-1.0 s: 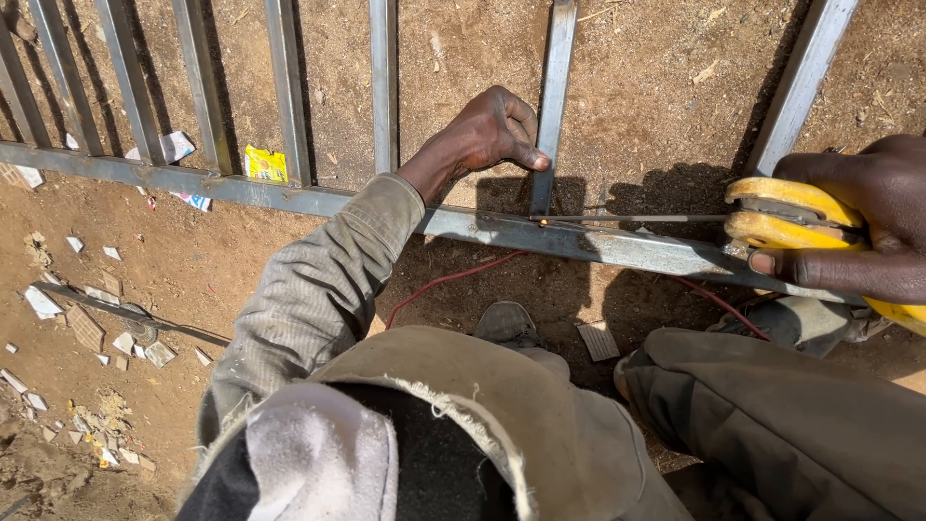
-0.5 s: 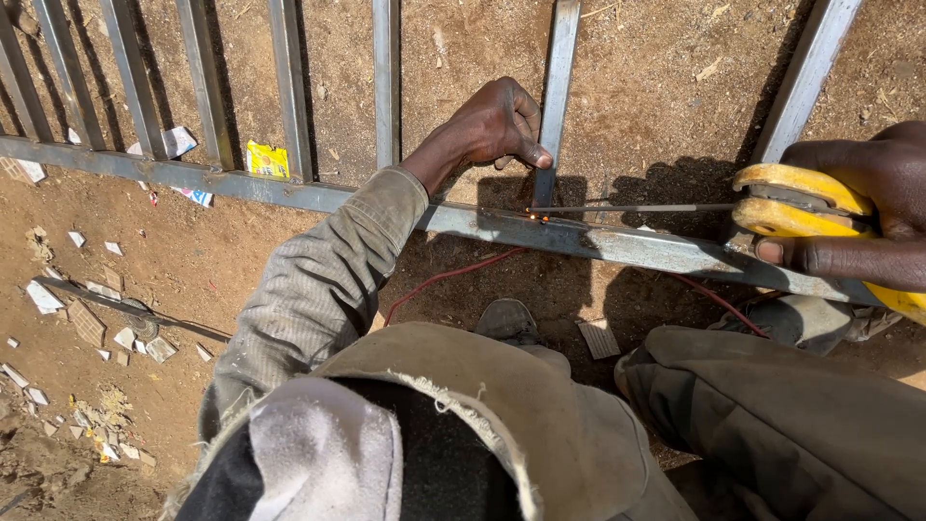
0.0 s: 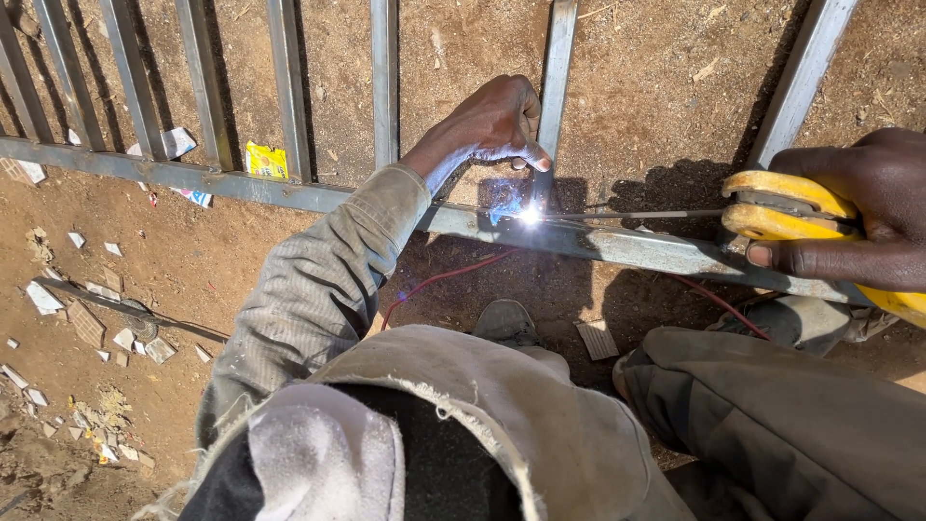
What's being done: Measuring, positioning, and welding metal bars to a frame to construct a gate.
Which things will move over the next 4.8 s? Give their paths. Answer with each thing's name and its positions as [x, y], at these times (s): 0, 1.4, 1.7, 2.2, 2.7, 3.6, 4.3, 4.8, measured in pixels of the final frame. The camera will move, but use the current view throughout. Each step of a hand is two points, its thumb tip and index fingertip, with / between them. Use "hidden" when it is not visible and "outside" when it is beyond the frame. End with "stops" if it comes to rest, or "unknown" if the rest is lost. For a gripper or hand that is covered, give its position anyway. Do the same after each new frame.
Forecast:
yellow electrode holder with welding rod: [793, 208] [800, 201] [806, 204] [795, 205] [791, 201] [802, 209] [829, 199] hidden
left hand: [554, 165]/[510, 144] [577, 102]/[521, 117] [579, 102]/[518, 120] [589, 105]/[528, 118] [592, 103]/[520, 117] [596, 101]/[525, 112] [596, 98]/[525, 111] [605, 95]/[525, 111]
right hand: [755, 256]/[760, 219] [759, 251]/[761, 210] [762, 255]/[776, 220] [754, 253]/[761, 216] [752, 251]/[765, 220] [760, 257]/[774, 215] [779, 249]/[789, 219] unknown

